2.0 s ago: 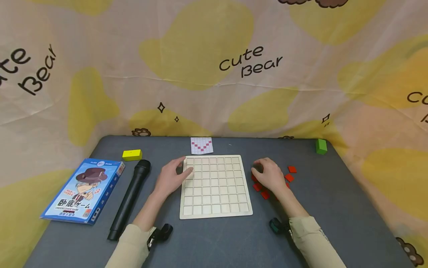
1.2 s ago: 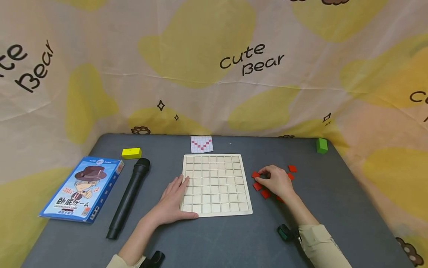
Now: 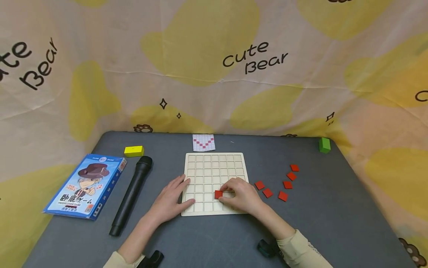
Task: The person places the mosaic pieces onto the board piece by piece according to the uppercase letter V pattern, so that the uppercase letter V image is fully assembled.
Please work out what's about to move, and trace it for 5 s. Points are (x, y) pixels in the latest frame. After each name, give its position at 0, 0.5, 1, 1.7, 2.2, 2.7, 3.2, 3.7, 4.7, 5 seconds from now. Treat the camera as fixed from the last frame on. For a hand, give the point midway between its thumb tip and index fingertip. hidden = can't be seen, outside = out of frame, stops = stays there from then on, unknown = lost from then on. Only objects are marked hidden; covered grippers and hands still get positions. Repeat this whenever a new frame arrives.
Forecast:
red square mosaic tile: (259, 185) (259, 185) (259, 185) (259, 184) (247, 181) (219, 186) (208, 187) stops
right hand: (218, 196) (217, 198) (245, 185) (258, 186) (245, 184) (219, 188) (207, 189) (213, 187) (265, 192) (268, 194)

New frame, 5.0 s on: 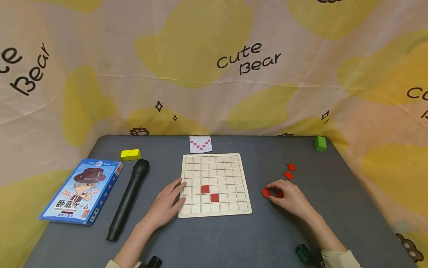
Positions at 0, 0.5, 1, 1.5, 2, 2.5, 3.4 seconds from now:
red square mosaic tile: (266, 193) (263, 190) (252, 185) (232, 182) (215, 184) (199, 180) (196, 181)
right hand: (265, 194) (263, 193) (252, 188) (232, 184) (215, 185) (199, 181) (202, 181)

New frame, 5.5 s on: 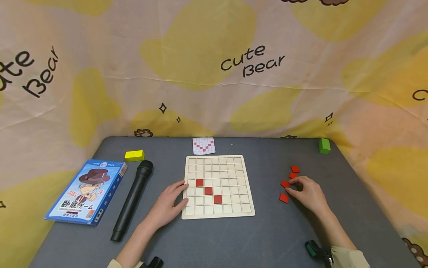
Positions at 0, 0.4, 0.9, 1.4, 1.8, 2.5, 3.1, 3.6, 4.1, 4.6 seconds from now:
red square mosaic tile: (286, 184) (275, 182) (253, 177) (226, 176) (206, 177) (192, 175) stops
right hand: (286, 187) (276, 185) (253, 180) (226, 179) (206, 179) (192, 175) (199, 176) (235, 178) (268, 188) (284, 200)

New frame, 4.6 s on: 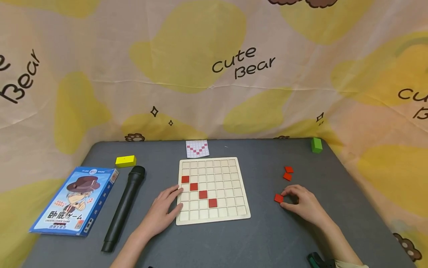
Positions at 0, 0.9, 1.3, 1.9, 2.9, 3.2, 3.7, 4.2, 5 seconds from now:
red square mosaic tile: (279, 198) (267, 191) (256, 187) (236, 189) (221, 192) stops
right hand: (278, 201) (266, 193) (255, 190) (234, 191) (221, 194) (228, 190) (259, 182) (285, 178) (284, 178)

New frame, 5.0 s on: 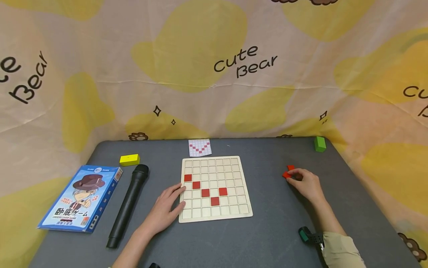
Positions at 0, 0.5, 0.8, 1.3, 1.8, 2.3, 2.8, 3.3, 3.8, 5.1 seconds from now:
red square mosaic tile: (286, 175) (269, 175) (256, 176) (237, 181) (231, 183) stops
right hand: (286, 177) (268, 176) (255, 178) (236, 182) (230, 183) (244, 175) (281, 166) (291, 169) (287, 169) unknown

